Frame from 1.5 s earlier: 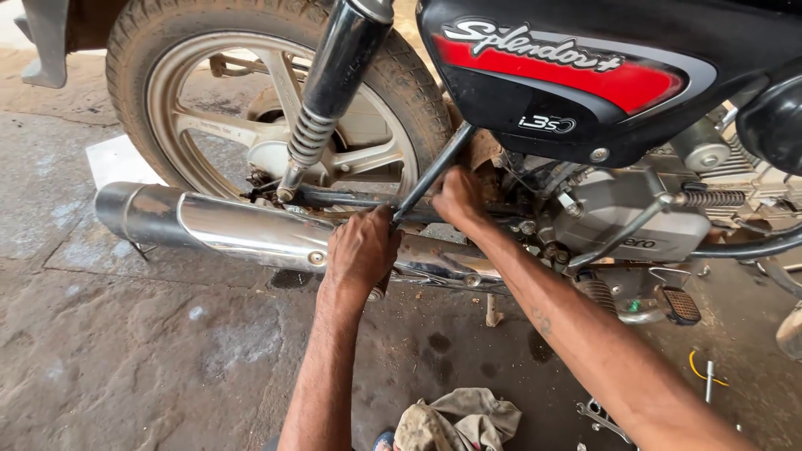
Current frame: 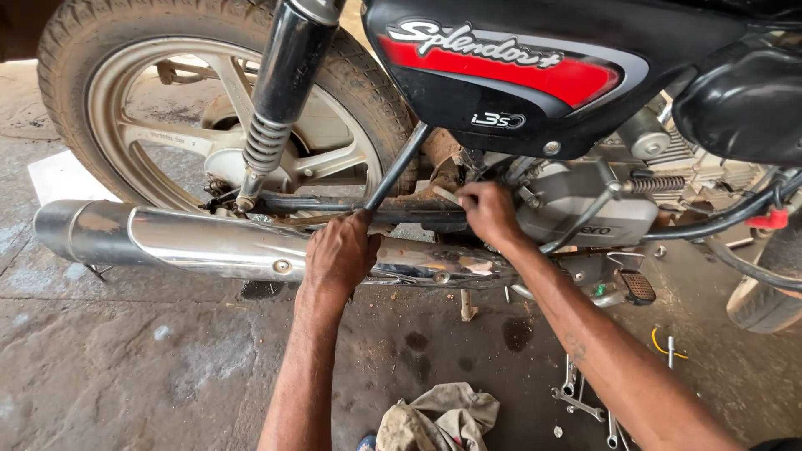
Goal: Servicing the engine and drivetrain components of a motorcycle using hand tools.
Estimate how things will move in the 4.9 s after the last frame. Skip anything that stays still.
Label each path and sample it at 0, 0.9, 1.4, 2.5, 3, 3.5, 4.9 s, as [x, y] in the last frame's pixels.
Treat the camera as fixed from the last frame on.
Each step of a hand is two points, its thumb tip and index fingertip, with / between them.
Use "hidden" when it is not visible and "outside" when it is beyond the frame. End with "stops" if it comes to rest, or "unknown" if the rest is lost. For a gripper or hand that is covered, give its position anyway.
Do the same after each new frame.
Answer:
small wooden-handled cleaning brush: [446, 195] [461, 199] [474, 198] [449, 211] [508, 229] [497, 242] [475, 202]
left hand: [374, 235]/[362, 224] [382, 240]/[369, 223] [384, 242]/[375, 227] [387, 246]/[376, 231] [384, 248]/[371, 235] [391, 246]/[378, 231] [407, 240]/[397, 223]
right hand: [469, 197]/[463, 193] [477, 205]/[469, 199] [487, 206]/[478, 200] [473, 213]/[466, 210] [531, 248]/[527, 238] [519, 261]/[516, 251] [495, 207]/[488, 203]

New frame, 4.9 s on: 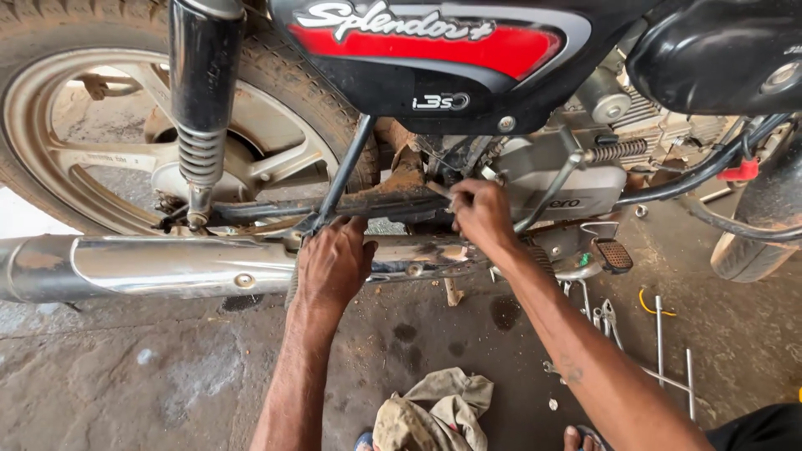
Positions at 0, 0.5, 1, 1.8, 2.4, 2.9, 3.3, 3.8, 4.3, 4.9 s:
small wooden-handled cleaning brush: [441, 192] [433, 205] [467, 188] [459, 208] [476, 202] [488, 210] [490, 192] [475, 237] [445, 237] [370, 249]
left hand: [373, 242]/[360, 224] [372, 241]/[360, 220] [372, 244]/[360, 227] [370, 241]/[359, 228] [371, 244]/[360, 230] [372, 243]/[360, 228] [370, 243]/[361, 228] [370, 241]/[359, 224] [338, 227]/[330, 215] [299, 232]/[285, 223]
right hand: [462, 195]/[455, 191] [459, 211]/[452, 206] [485, 201]/[480, 193] [486, 220]/[478, 212] [498, 224]/[489, 201] [501, 232]/[494, 210] [510, 205]/[504, 194] [493, 245]/[486, 237] [450, 249]/[445, 242] [381, 266]/[379, 255]

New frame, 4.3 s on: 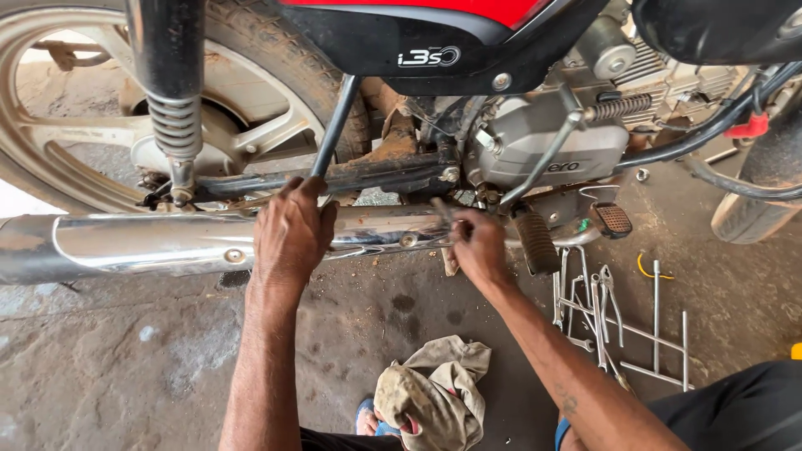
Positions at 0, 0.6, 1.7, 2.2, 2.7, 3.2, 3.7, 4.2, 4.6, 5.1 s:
small wooden-handled cleaning brush: [444, 212] [367, 226] [340, 237] [364, 244] [445, 244] [489, 250] [491, 245] [457, 249] [455, 270] [461, 266]
left hand: [331, 203]/[322, 191] [290, 208]/[275, 199] [280, 212]/[267, 202] [289, 209]/[281, 202] [320, 216]/[305, 206] [338, 220]/[328, 207] [344, 220]/[330, 209] [361, 226]/[349, 206] [365, 218]/[359, 199] [367, 224]/[356, 205]
right hand: [449, 224]/[444, 217] [378, 243]/[376, 232] [356, 249]/[348, 230] [374, 260]/[370, 244] [449, 255]/[445, 245] [491, 266]/[489, 265] [481, 251]/[481, 250] [465, 257]/[464, 251] [469, 284]/[470, 280] [482, 268]/[474, 268]

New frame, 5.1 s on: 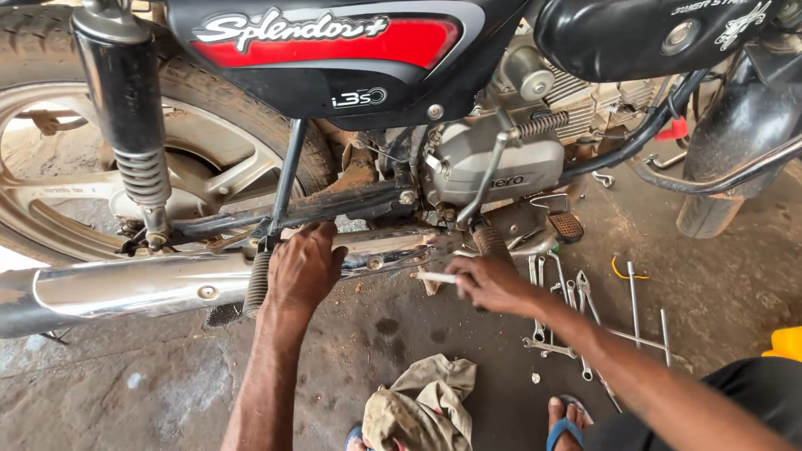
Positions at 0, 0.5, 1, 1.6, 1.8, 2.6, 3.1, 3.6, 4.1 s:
small wooden-handled cleaning brush: [437, 277] [478, 222] [457, 201] [430, 197] [429, 198] hidden hidden [441, 198] hidden
left hand: [341, 246]/[330, 229] [343, 247]/[330, 233] [344, 246]/[329, 234] [338, 242]/[327, 227] [327, 237]/[324, 227] stops
right hand: [457, 277]/[450, 278] [497, 229]/[489, 219] [484, 208]/[470, 200] [462, 189]/[445, 189] [456, 188]/[448, 191] [439, 177]/[443, 188] [444, 182]/[444, 191] [472, 198]/[461, 201] [474, 185]/[466, 193]

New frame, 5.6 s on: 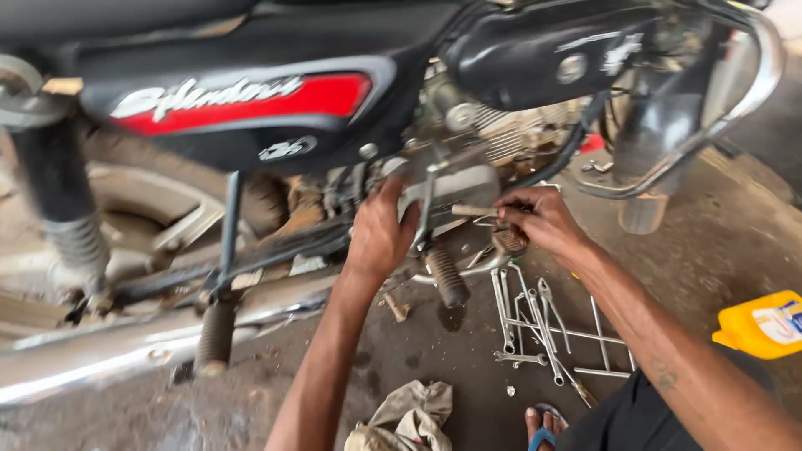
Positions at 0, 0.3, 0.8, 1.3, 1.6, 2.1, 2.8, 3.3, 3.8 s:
small wooden-handled cleaning brush: [474, 210] [516, 177] [462, 174] [458, 176] [458, 172] [456, 169] [486, 144] [473, 121] [462, 136]
metal kick-start lever: [429, 200] [472, 150] [430, 242] [414, 237] [417, 238] [417, 234] [412, 238] stops
left hand: [414, 200]/[407, 177] [487, 150]/[477, 142] [426, 240]/[422, 267] [421, 245]/[416, 268] [426, 249]/[423, 260] [425, 247]/[424, 255] [427, 249]/[423, 262] [421, 247]/[421, 251] [423, 251]/[421, 265]
right hand: [501, 213]/[494, 206] [536, 187]/[528, 174] [475, 188]/[469, 172] [471, 192]/[460, 177] [468, 194]/[462, 177] [471, 190]/[462, 176] [503, 145]/[494, 143] [484, 126]/[476, 119] [481, 140]/[471, 130]

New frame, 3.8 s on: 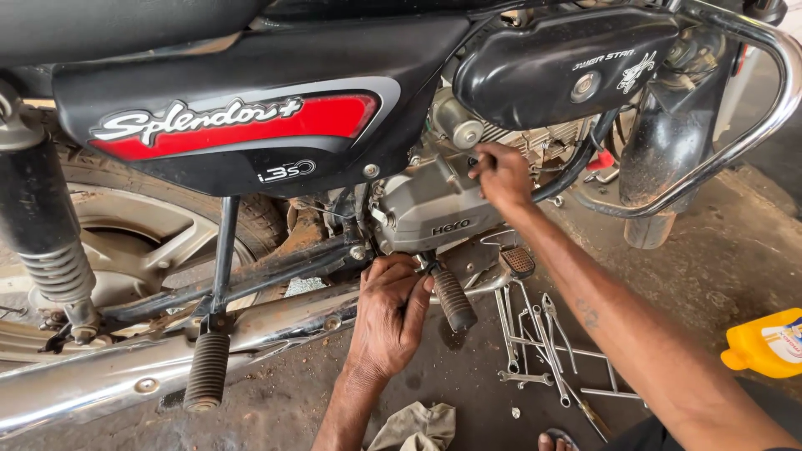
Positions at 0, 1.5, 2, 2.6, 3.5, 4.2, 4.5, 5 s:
small wooden-handled cleaning brush: [465, 152] [457, 154] [463, 156] [475, 150] [465, 156] [445, 143] [445, 163] [452, 167]
right hand: [485, 157]/[474, 146] [479, 167]/[470, 153] [476, 167]/[471, 151] [500, 155]/[488, 147] [513, 162]/[487, 149] [482, 154]/[455, 140] [487, 157]/[461, 146] [485, 168]/[469, 155]

